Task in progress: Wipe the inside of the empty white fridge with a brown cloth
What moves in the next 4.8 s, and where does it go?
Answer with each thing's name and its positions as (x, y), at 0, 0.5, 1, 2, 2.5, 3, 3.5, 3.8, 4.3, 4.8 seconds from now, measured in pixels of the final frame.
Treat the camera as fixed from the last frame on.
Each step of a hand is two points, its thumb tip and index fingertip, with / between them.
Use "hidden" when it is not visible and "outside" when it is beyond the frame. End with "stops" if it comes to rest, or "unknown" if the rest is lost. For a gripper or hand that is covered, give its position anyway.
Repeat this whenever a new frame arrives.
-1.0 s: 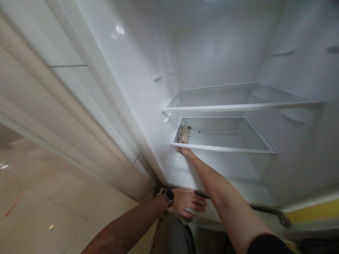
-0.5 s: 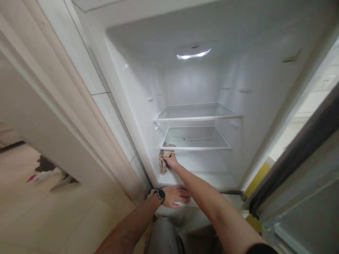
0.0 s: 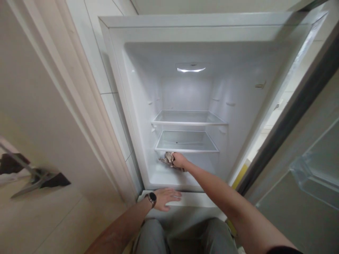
brown and beige cleaning cloth: (168, 159) (178, 162) (199, 144) (200, 151) (199, 161) (214, 163) (206, 156) (202, 153) (203, 159) (200, 153)
right hand: (173, 166)/(170, 162) (172, 167)/(171, 159) (198, 143)/(201, 142) (194, 153)/(196, 148) (197, 165)/(195, 161) (206, 170)/(203, 167) unknown

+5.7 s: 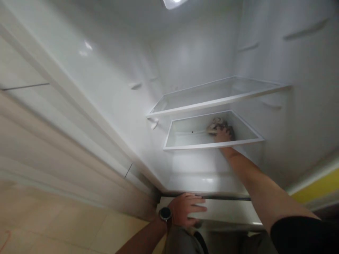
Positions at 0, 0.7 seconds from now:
brown and beige cleaning cloth: (220, 129) (197, 169)
right hand: (214, 136)/(216, 130) (201, 172)/(197, 168)

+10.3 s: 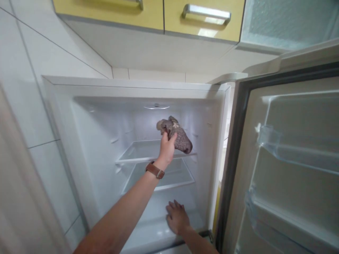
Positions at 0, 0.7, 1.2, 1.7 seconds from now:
brown and beige cleaning cloth: (175, 135) (192, 132) (192, 127) (192, 122)
left hand: (178, 133)/(177, 129) (197, 128)/(197, 124) unknown

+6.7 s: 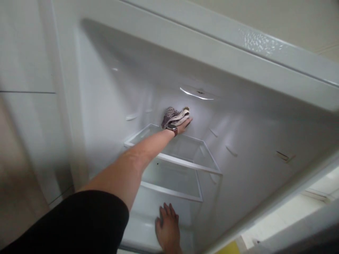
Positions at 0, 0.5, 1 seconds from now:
brown and beige cleaning cloth: hidden (163, 120) (164, 109)

